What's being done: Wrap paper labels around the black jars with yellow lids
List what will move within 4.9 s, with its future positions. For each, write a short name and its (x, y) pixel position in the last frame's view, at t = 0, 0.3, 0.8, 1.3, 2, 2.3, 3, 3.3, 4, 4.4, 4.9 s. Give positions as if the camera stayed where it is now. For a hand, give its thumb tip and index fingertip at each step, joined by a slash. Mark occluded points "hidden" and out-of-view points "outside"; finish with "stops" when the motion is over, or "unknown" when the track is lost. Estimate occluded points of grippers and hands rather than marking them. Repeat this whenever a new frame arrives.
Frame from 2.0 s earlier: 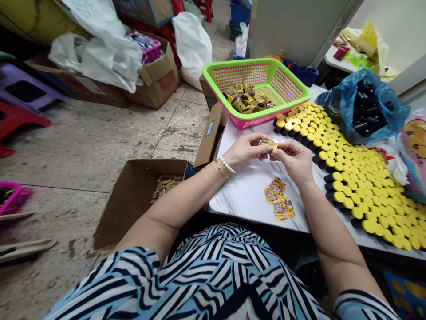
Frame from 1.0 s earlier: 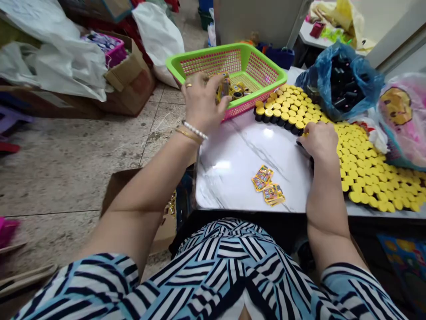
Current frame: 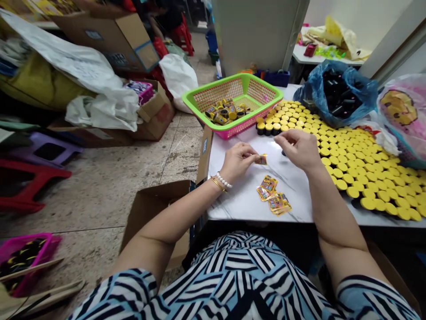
black jar with yellow lid: (285, 149) (286, 149) (288, 148) (288, 148) (288, 148) (288, 148) (288, 148) (287, 149) (258, 144) (258, 142) (257, 145)
yellow printed label sleeve: (261, 160) (261, 144) (255, 151) (258, 149) (254, 152) (254, 153) (250, 155) (250, 152) (248, 148) stops
yellow printed label sleeve: (261, 160) (261, 147) (255, 163) (249, 163) stops
left hand: (260, 156)/(258, 157) (255, 141)/(252, 140) (256, 149)/(249, 147) (251, 144)/(250, 150) (251, 148)/(248, 150) (253, 149)/(248, 154) (256, 154)/(253, 157) (247, 149)/(248, 149) (245, 145)/(247, 145) (247, 146)/(248, 147) (244, 144)/(247, 146)
right hand: (275, 139)/(277, 140) (259, 144)/(261, 153) (253, 154)/(261, 167) (259, 143)/(264, 155) (257, 148)/(260, 154) (255, 149)/(258, 155) (253, 150)/(256, 158) (282, 149)/(284, 144) (259, 146)/(260, 140) (259, 147)/(263, 137) (255, 147)/(258, 140)

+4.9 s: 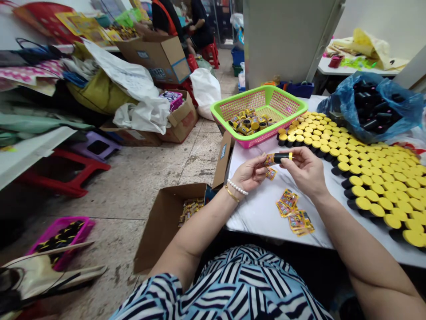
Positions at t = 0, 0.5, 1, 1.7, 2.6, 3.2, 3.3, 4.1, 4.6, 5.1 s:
black jar with yellow lid: (283, 158) (283, 160) (271, 162) (268, 163) (271, 163) (266, 163) (267, 163) (268, 170) (263, 169) (247, 116)
yellow printed label sleeve: (270, 159) (274, 159) (266, 162) (267, 163) (269, 163) (265, 164) (266, 163) (269, 169) (266, 168) (248, 115)
left hand: (267, 155)/(270, 157) (268, 154)/(268, 158) (275, 162)/(274, 158) (277, 167)/(276, 158) (275, 162)/(275, 157) (273, 162)/(273, 156) (274, 163)/(274, 158) (272, 159)/(271, 166) (267, 151)/(271, 167) (260, 121)/(255, 113)
right hand: (280, 160)/(283, 153) (278, 167)/(284, 157) (277, 168)/(276, 157) (274, 171)/(276, 164) (277, 169)/(279, 157) (275, 169)/(273, 158) (274, 168)/(275, 158) (274, 172)/(272, 163) (273, 169)/(275, 166) (298, 151)/(299, 147)

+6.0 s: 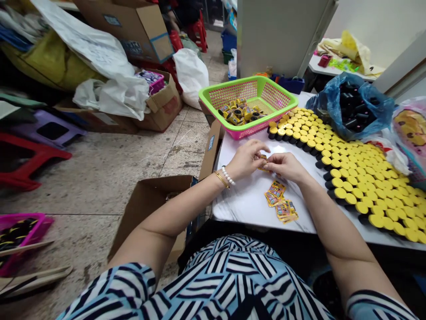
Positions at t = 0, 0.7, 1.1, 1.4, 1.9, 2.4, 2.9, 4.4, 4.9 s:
yellow printed label sleeve: (263, 163) (272, 152) (269, 154) (269, 155) (272, 152) stops
left hand: (263, 161)/(269, 155) (267, 149)/(261, 150) (259, 142)/(261, 147) (266, 151)/(264, 152) (266, 153)/(262, 153) (263, 148)/(262, 150) (263, 147)/(262, 154) (267, 149)/(262, 151) (267, 152)/(262, 150)
right hand: (262, 166)/(264, 167) (268, 153)/(269, 156) (268, 151)/(267, 160) (266, 151)/(266, 161) (264, 155)/(267, 161) (271, 148)/(272, 156) (273, 147)/(270, 154) (275, 147)/(273, 154) (271, 150)/(269, 155)

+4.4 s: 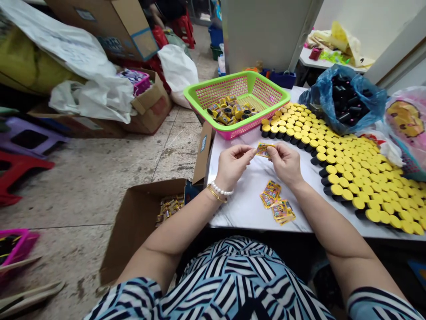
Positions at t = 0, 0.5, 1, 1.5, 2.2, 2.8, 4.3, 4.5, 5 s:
yellow printed label sleeve: (264, 150) (263, 151) (261, 152) (261, 154) (258, 150) (255, 152) (249, 153) (250, 155) (283, 129)
black jar with yellow lid: hidden hidden hidden (305, 141) (269, 147) (268, 149) (259, 153) (253, 156) (286, 129)
left hand: (259, 149)/(254, 151) (260, 152)/(254, 150) (262, 153)/(257, 152) (259, 153)/(258, 154) (256, 150)/(256, 147) (256, 149)/(254, 150) (258, 153)/(259, 147) (259, 154)/(260, 148) (294, 132)/(292, 123)
right hand: (268, 147)/(266, 154) (264, 150)/(262, 155) (261, 153)/(260, 159) (301, 141)/(303, 140) (273, 144)/(273, 139) (268, 148)/(273, 142) (262, 160)/(264, 146) (259, 162)/(258, 149) (287, 141)/(294, 127)

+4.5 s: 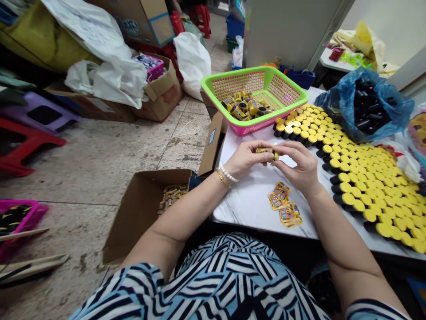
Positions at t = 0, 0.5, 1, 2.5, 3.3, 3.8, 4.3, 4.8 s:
yellow printed label sleeve: (266, 154) (305, 130) (303, 127) hidden hidden hidden hidden hidden
black jar with yellow lid: (268, 155) (308, 131) (303, 128) hidden hidden hidden hidden hidden
small stack of yellow labels: (279, 196) (279, 196) (279, 196) (279, 196) (279, 195) (286, 185) (288, 183) (288, 177)
small stack of yellow labels: (290, 215) (290, 215) (290, 215) (290, 215) (290, 215) (290, 215) (295, 205) (294, 208)
left hand: (276, 154)/(275, 148) (319, 135)/(315, 125) (312, 129)/(307, 127) unknown
right hand: (274, 162)/(275, 148) (307, 144)/(317, 129) (304, 138)/(308, 128) (307, 146)/(306, 134) (306, 197)/(303, 189) (303, 219)/(310, 201) (285, 214)/(305, 191) (306, 166)/(307, 156)

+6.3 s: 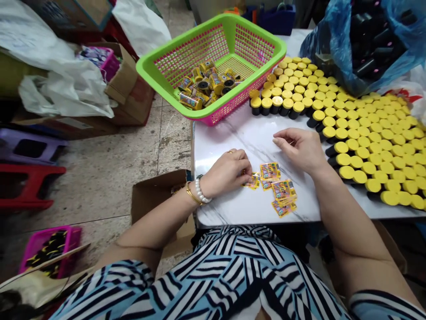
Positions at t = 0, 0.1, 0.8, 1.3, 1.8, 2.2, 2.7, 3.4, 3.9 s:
yellow printed label sleeve: (252, 180) (250, 181) (252, 184) (254, 153) (267, 136) (265, 146) (263, 143) (253, 131) (257, 140)
yellow printed label sleeve: (252, 180) (250, 181) (252, 185) (250, 155) (264, 140) (262, 155) (248, 151) stops
left hand: (252, 176)/(249, 176) (253, 171)/(248, 171) (249, 189)/(253, 179) (258, 162)/(251, 156) (276, 154)/(264, 139) (266, 143)/(262, 139) (263, 128)/(261, 138) (248, 118)/(250, 124) (259, 127)/(253, 136)
right hand: (276, 139)/(274, 137) (277, 138)/(274, 136) (274, 137)/(273, 133) (272, 140)/(272, 135) (270, 138)/(275, 143) (269, 145)/(274, 156) (272, 134)/(272, 128) (262, 117)/(263, 117) (254, 132)/(260, 137)

